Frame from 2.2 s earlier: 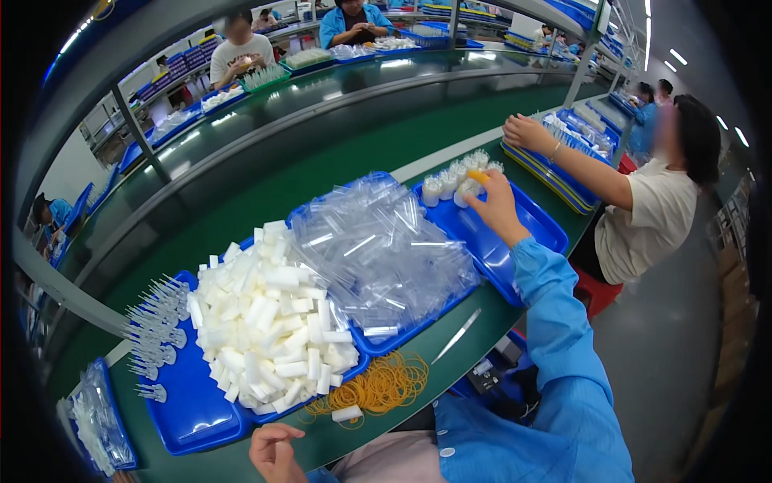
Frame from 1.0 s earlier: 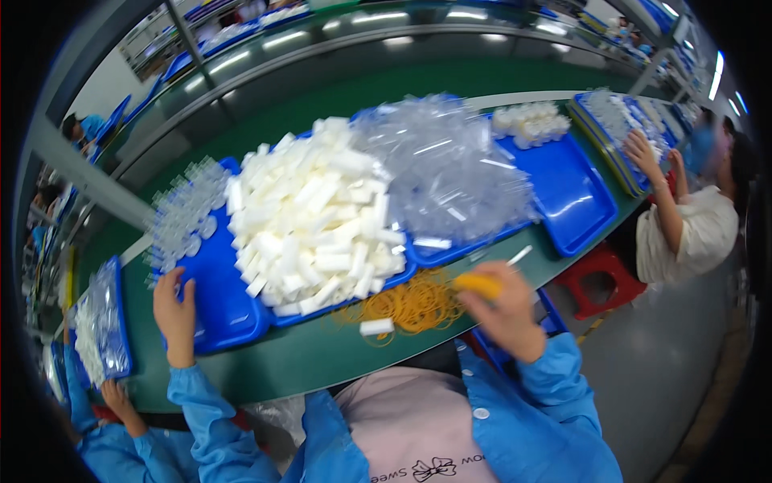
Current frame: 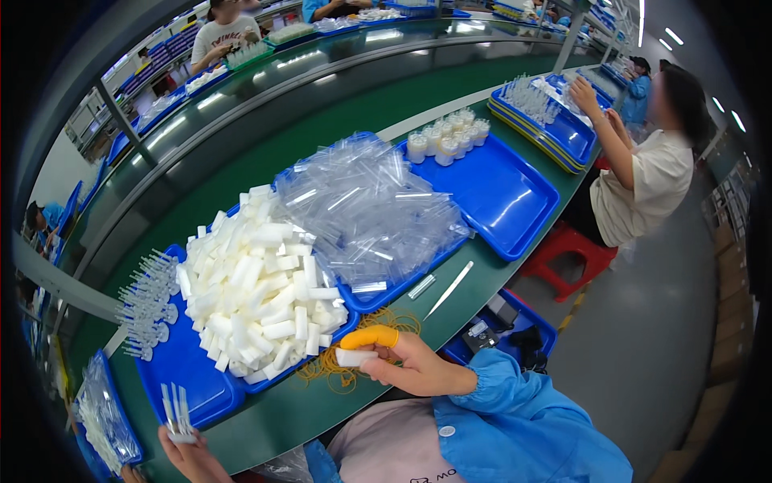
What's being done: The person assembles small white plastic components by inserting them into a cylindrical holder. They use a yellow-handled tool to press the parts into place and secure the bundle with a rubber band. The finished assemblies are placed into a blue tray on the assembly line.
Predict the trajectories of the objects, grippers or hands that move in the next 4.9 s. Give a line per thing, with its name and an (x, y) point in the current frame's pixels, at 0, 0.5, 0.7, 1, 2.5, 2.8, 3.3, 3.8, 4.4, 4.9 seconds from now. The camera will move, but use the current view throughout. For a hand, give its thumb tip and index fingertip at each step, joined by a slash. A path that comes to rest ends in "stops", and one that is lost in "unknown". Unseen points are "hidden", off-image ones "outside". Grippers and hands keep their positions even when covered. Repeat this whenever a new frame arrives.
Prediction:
pronged plastic holder: (180, 419) (280, 425) (321, 419) (339, 420) (320, 408) (320, 404) (319, 400) (304, 407) (320, 410) (328, 411)
white foam piece: (356, 357) (379, 363) (381, 363) (373, 373) (345, 409) (347, 404) (347, 397) (331, 404) (342, 409) (351, 411)
white foam piece: hidden hidden hidden hidden (340, 342) (336, 368) (330, 397) (322, 403) hidden hidden
white foam piece: hidden hidden hidden hidden hidden hidden hidden (315, 339) (326, 358) (338, 373)
left hand: (172, 433)/(164, 419) (290, 446)/(275, 437) (342, 443)/(326, 434) (355, 445)/(347, 431) (343, 433)/(335, 424) (342, 428)/(335, 416) (340, 424)/(324, 414) (332, 433)/(314, 422) (340, 437)/(324, 426) (346, 437)/(340, 428)
right hand: (364, 363)/(345, 350) (391, 349)/(370, 352) (386, 347)/(377, 344) (378, 355)/(370, 354) (338, 335)/(330, 313) (333, 355)/(324, 343) (339, 370)/(320, 361) (330, 333)/(318, 318) (333, 345)/(314, 320) (344, 360)/(326, 346)

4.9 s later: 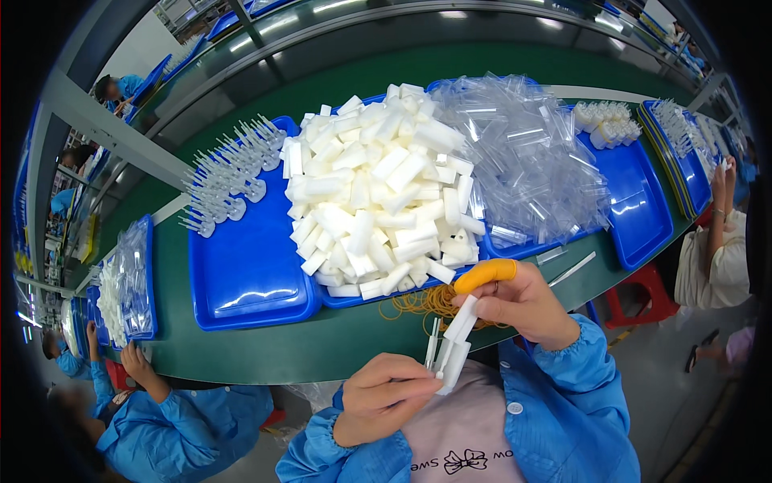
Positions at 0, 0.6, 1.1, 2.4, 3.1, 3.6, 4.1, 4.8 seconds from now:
pronged plastic holder: (444, 362) (445, 375) (430, 339) (429, 363) (405, 355) (424, 370) (428, 370) (411, 360)
white foam piece: (462, 320) (449, 371) (425, 330) hidden hidden hidden hidden hidden
white foam piece: hidden hidden hidden (430, 359) (391, 347) (411, 362) (413, 361) hidden
white foam piece: hidden hidden hidden hidden (407, 304) (447, 348) (441, 375) hidden
left hand: (429, 391)/(435, 382) (437, 397)/(421, 377) (419, 368)/(406, 345) (413, 382)/(404, 364) (388, 381)/(389, 371) (401, 405)/(421, 397) (406, 406)/(427, 400) (418, 397)/(379, 346)
right hand: (477, 307)/(459, 285) (458, 368)/(444, 347) (462, 229)/(462, 202) (449, 356)/(436, 341) (425, 302)/(418, 289) (455, 338)/(448, 327) (454, 365)/(452, 352) (472, 350)/(467, 321)

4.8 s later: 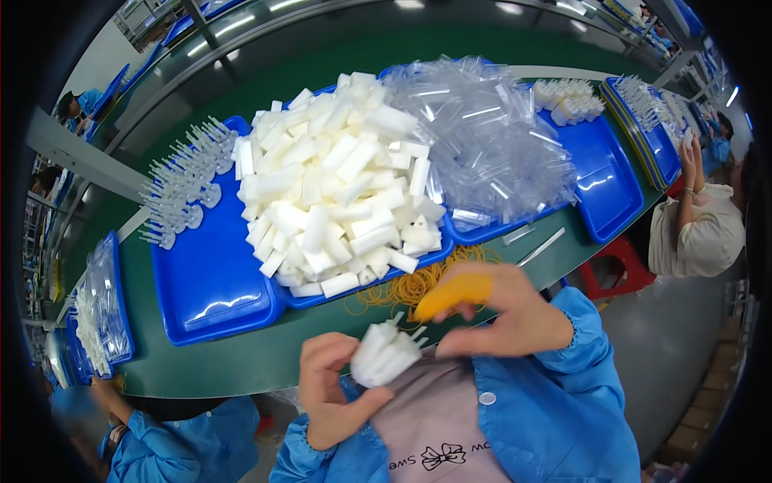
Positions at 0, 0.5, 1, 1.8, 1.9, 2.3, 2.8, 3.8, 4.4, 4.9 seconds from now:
pronged plastic holder: (384, 356) (362, 346) (426, 347) (418, 342) (419, 341) (411, 336) (406, 337) (400, 327) (415, 349) (423, 342)
clear plastic sleeve: (517, 234) (517, 265) (515, 307) (472, 307) (464, 306) (454, 306) (426, 322) (442, 309) (433, 350) (439, 348)
left hand: (396, 393)/(349, 345) (354, 378)/(324, 322) (410, 373)/(403, 323) (394, 369)/(404, 336) (393, 368)/(404, 335) (383, 360)/(392, 328) (429, 372)/(401, 331) (396, 359)/(368, 316) (401, 376)/(384, 346) (408, 372)/(394, 341)
right hand: (446, 340)/(436, 310) (523, 255)/(521, 240) (511, 326)/(527, 272) (470, 296)/(480, 288) (464, 292)/(475, 285) (444, 293)/(455, 288) (428, 292)/(438, 286) (458, 308)/(457, 277) (445, 353)/(447, 331) (455, 351)/(458, 329)

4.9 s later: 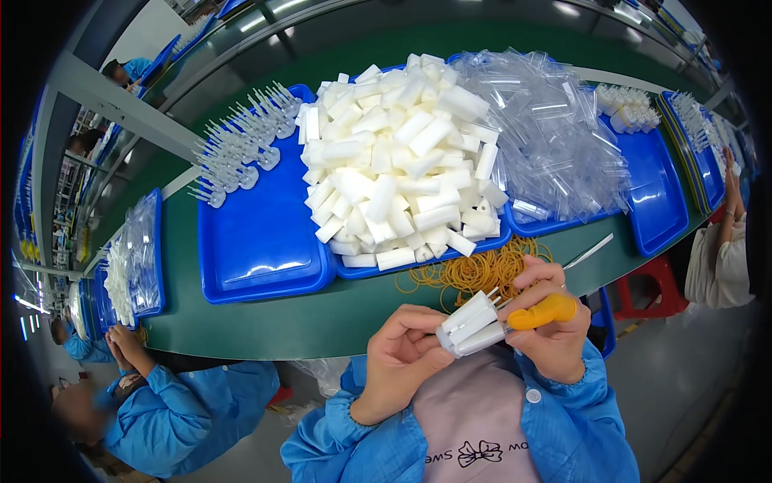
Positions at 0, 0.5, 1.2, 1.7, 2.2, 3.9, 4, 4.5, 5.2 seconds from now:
pronged plastic holder: (469, 326) (466, 321) (456, 317) (459, 316) (462, 315) (477, 338) (477, 338) (452, 301) (474, 317)
clear plastic sleeve: (484, 334) (479, 329) (465, 326) (467, 325) hidden hidden hidden hidden hidden
clear plastic sleeve: hidden hidden hidden hidden (539, 261) (512, 324) (512, 324) (499, 295) (488, 322)
left hand: (449, 355)/(441, 322) (452, 352)/(440, 312) (440, 344)/(420, 292) (442, 343)/(425, 292) (445, 342)/(438, 294) (459, 376)/(467, 335) (458, 377)/(467, 336) (447, 337)/(421, 289) (458, 347)/(444, 307)
right hand: (500, 338)/(506, 316) (492, 332)/(501, 314) (525, 210)/(527, 187) (530, 206)/(520, 189) (558, 263)/(555, 244) (528, 331)/(533, 296) (529, 332)/(533, 296) (527, 290)/(522, 266) (508, 320)/(513, 305)

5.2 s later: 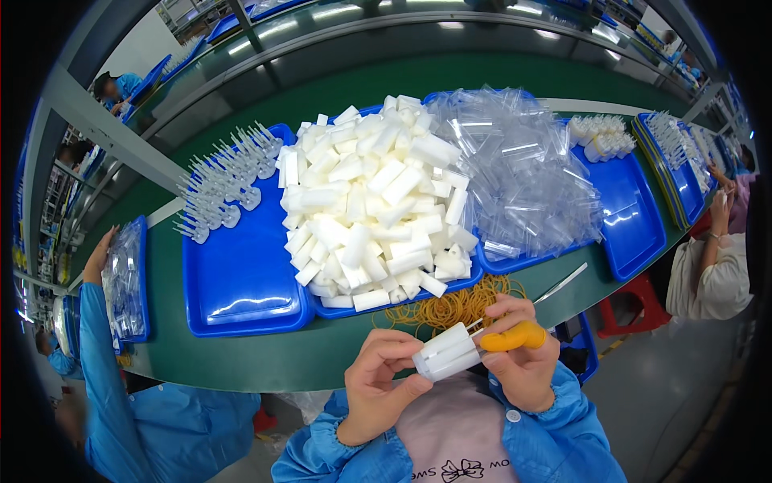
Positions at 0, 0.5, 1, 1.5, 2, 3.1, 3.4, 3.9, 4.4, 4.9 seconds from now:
pronged plastic holder: (446, 354) (434, 338) (444, 333) (437, 338) (440, 339) (449, 346) (450, 350) (453, 352) (457, 352) (445, 348)
clear plastic sleeve: (460, 359) (445, 346) hidden hidden hidden hidden hidden hidden hidden hidden
clear plastic sleeve: hidden hidden hidden hidden hidden (501, 307) (489, 323) (489, 328) (493, 330) (486, 339)
left hand: (432, 381)/(417, 346) (422, 366)/(407, 336) (426, 358)/(428, 334) (427, 371)/(408, 340) (431, 372)/(409, 326) (447, 382)/(425, 337) (449, 386)/(428, 337) (448, 383)/(437, 343) (450, 387)/(447, 351) (440, 373)/(420, 331)
right hand: (478, 356)/(483, 342) (450, 365)/(462, 322) (441, 357)/(459, 310) (492, 245)/(492, 201) (487, 231)/(484, 194) (512, 314)/(515, 257) (499, 328)/(491, 295) (509, 335)/(513, 284) (508, 336)/(517, 296) (504, 349)/(515, 297)

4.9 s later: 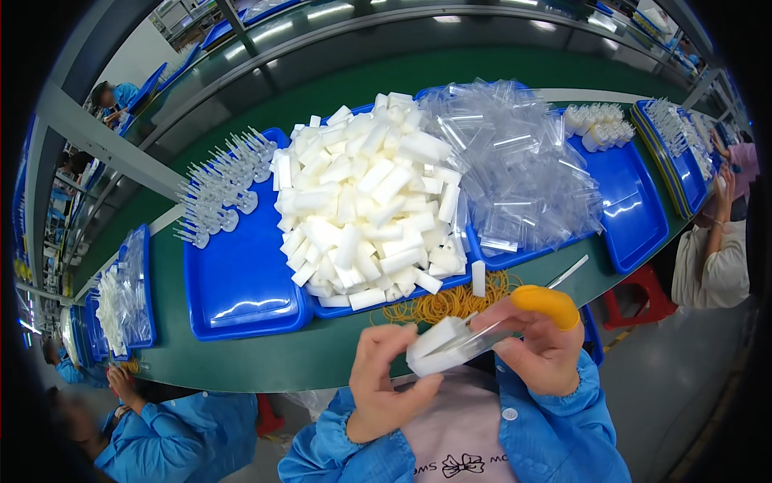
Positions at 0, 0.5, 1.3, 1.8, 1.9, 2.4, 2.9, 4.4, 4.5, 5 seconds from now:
pronged plastic holder: (442, 347) (434, 333) (450, 353) (437, 333) (437, 332) (442, 337) (448, 344) (448, 336) (448, 335) (444, 360)
clear plastic sleeve: (480, 338) (471, 333) (459, 358) (448, 341) (448, 341) (453, 347) (460, 353) hidden hidden hidden
clear plastic sleeve: hidden hidden hidden hidden hidden hidden (511, 304) (478, 332) (475, 332) (456, 362)
left hand: (437, 371)/(415, 330) (426, 368)/(407, 327) (439, 386)/(423, 347) (425, 359)/(410, 328) (423, 362)/(409, 329) (425, 366)/(411, 333) (434, 376)/(419, 340) (433, 365)/(419, 327) (432, 365)/(419, 327) (435, 388)/(415, 352)
right hand: (499, 347)/(508, 294) (490, 339)/(490, 300) (474, 368)/(488, 344) (481, 314)/(484, 294) (501, 267)/(501, 256) (499, 248)/(494, 241) (529, 310)/(537, 261) (501, 329)/(504, 311) (500, 330)/(504, 313) (478, 364)/(483, 345)

